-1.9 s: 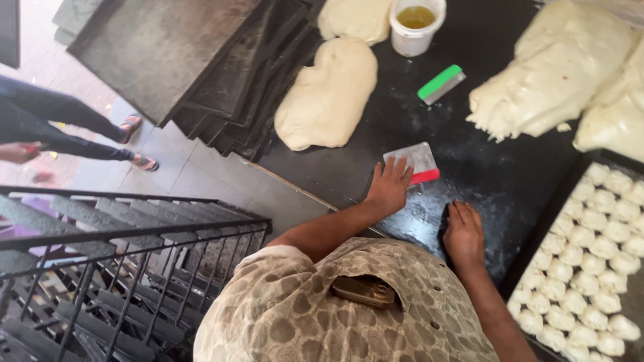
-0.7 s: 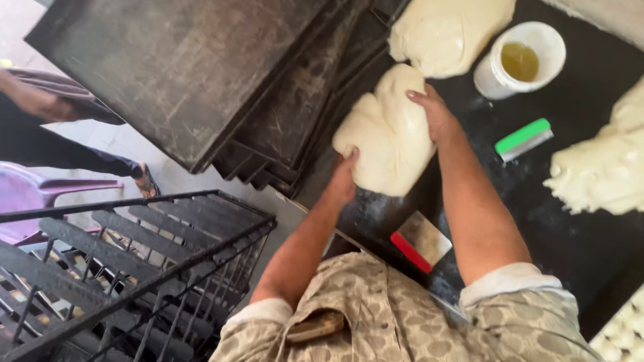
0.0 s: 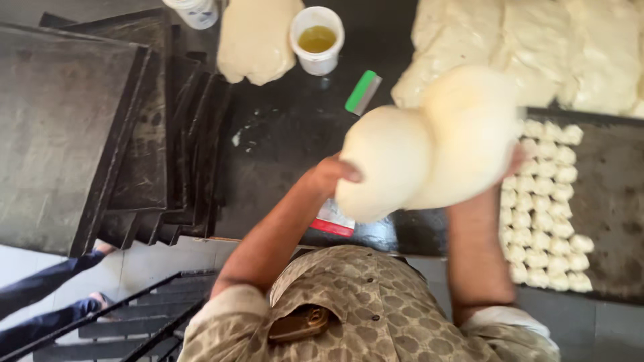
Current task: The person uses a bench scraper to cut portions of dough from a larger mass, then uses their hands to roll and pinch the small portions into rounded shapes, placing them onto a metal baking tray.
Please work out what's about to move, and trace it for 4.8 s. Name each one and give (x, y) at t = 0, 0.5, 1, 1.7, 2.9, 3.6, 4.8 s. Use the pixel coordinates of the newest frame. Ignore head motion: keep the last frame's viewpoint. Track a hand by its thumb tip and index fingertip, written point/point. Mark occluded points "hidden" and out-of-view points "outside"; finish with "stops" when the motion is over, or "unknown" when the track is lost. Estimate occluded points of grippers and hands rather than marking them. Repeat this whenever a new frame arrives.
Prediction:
large slab of dough: (431, 146) (486, 111) (412, 154) (414, 157) (413, 153) (414, 169) (398, 148)
red-handled bench scraper: (334, 219) (334, 219) (334, 219) (334, 219) (334, 219) (334, 219) (349, 195)
left hand: (355, 174)/(384, 156) (379, 137)/(369, 122) (313, 165)/(308, 153) (399, 188)/(409, 138) (376, 189)/(374, 143) (367, 179)/(362, 152) (360, 203)/(325, 165)
right hand: (484, 106)/(510, 95) (439, 127)/(461, 87) (408, 135)/(411, 116) (403, 176)/(414, 140) (369, 187)/(385, 148) (371, 160)/(368, 156) (391, 26)/(394, 44)

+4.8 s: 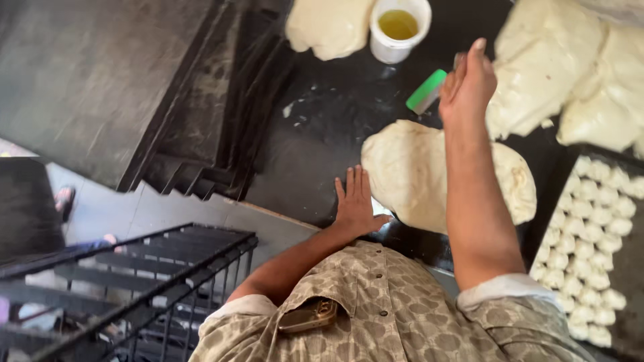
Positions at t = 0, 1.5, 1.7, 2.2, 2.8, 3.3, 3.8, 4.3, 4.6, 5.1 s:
large slab of dough: (441, 178) (466, 196) (470, 193) (457, 187) (451, 183) (455, 199) (488, 184) (497, 184) (481, 182) (483, 192)
red-handled bench scraper: (378, 210) (369, 212) (369, 212) (369, 212) (369, 212) (369, 212) (369, 212) (369, 212) (361, 209) (364, 205)
left hand: (387, 221)/(363, 174) (402, 208)/(399, 200) (459, 207)/(463, 196) (513, 222)/(537, 199) (508, 227)/(540, 204) (476, 227)/(496, 193) (458, 218)/(464, 176) (428, 222)/(427, 190) (356, 218)/(339, 185) (358, 221)/(342, 182)
right hand: (473, 56)/(470, 75) (485, 165)/(497, 145) (483, 201)/(516, 176) (512, 226)/(547, 232) (533, 214)/(561, 196) (487, 206)/(519, 180) (454, 219)/(478, 185) (446, 211)/(456, 175) (428, 186)/(439, 158) (439, 142)/(457, 124)

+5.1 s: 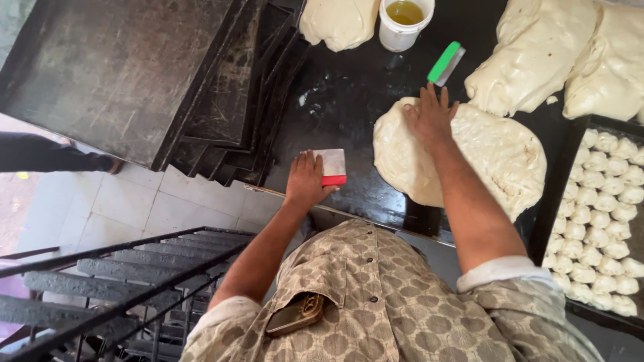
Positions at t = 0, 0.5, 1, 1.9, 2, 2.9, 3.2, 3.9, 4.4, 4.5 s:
large slab of dough: (461, 157) (495, 157) (500, 148) stops
red-handled bench scraper: (329, 167) (348, 155) (340, 133) (321, 110) (327, 112) (364, 111) (469, 127) (476, 82) (486, 48) (464, 78)
left hand: (336, 191)/(317, 155) (362, 167)/(354, 149) (349, 179)/(344, 151) (352, 167)/(340, 143) (353, 168)/(340, 143) (361, 165)/(343, 133) (377, 151)/(361, 118) (369, 164)/(348, 134) stops
right hand: (406, 107)/(422, 88) (407, 166)/(429, 143) (360, 137)/(377, 128) (328, 118)/(345, 102) (336, 116)/(348, 108) (371, 121)/(379, 105) (451, 126)/(456, 107) (475, 98)/(494, 76) (453, 78)/(474, 62) (441, 100)/(461, 84)

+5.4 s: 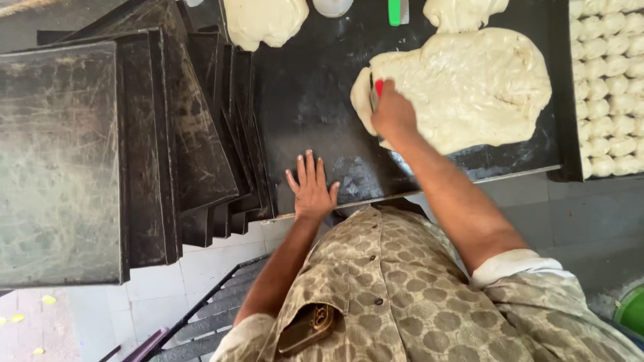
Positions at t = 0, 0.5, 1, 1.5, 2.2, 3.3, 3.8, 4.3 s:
red-handled bench scraper: (376, 94) (407, 47) (400, 92) (411, 81) (419, 68) (439, 24) (431, 65) (420, 128)
right hand: (378, 105)/(386, 89) (406, 74)/(421, 48) (402, 109)/(411, 89) (416, 92)/(433, 66) (418, 90)/(426, 71) (433, 44)/(451, 21) (430, 81)/(439, 69) (423, 141)/(431, 125)

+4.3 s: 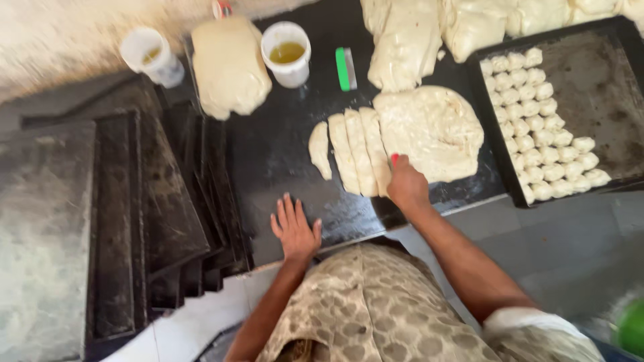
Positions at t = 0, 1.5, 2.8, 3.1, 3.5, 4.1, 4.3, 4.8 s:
red-handled bench scraper: (392, 163) (399, 159) (399, 117) (407, 146) (429, 79) (418, 121) (422, 122) (429, 120)
left hand: (319, 220)/(296, 201) (322, 207)/(299, 191) (316, 209)/(297, 192) (316, 213)/(297, 197) (317, 217)/(297, 200) (316, 212)/(295, 195) (318, 212)/(299, 195) (315, 218)/(295, 200)
right hand: (396, 174)/(402, 159) (400, 172)/(407, 158) (402, 144)/(408, 133) (401, 160)/(417, 147) (427, 90)/(443, 67) (421, 117)/(427, 107) (424, 141)/(432, 128) (432, 130)/(445, 113)

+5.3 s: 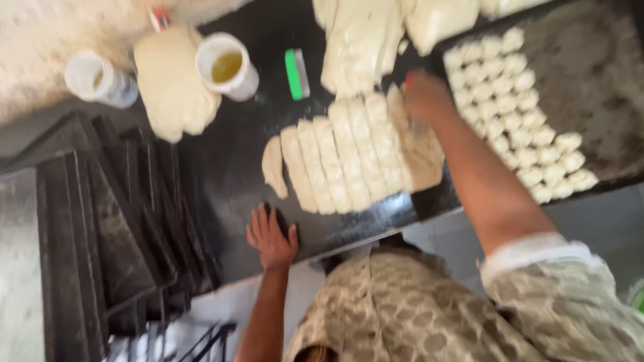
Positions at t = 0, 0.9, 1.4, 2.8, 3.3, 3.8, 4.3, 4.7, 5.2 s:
red-handled bench scraper: (411, 90) (421, 151) (445, 59) (418, 105) (419, 100) stops
cut strip of dough: (297, 170) (297, 170) (297, 170) (297, 170) (288, 181) (333, 205) (407, 207) (390, 198) (385, 196)
left hand: (292, 223)/(271, 209) (294, 222)/(272, 207) (291, 225)/(270, 210) (284, 229)/(262, 215) (285, 227)/(262, 213) (339, 220)/(320, 192) (404, 220)/(391, 213) (372, 214)/(364, 220) (361, 211)/(354, 214)
right hand: (409, 98)/(413, 88) (424, 163)/(431, 150) (442, 74)/(459, 52) (437, 98)/(468, 78) (281, 151)/(283, 131) (338, 211)/(337, 181) (461, 193)/(465, 183) (435, 195)/(423, 181) (409, 207)/(393, 194)

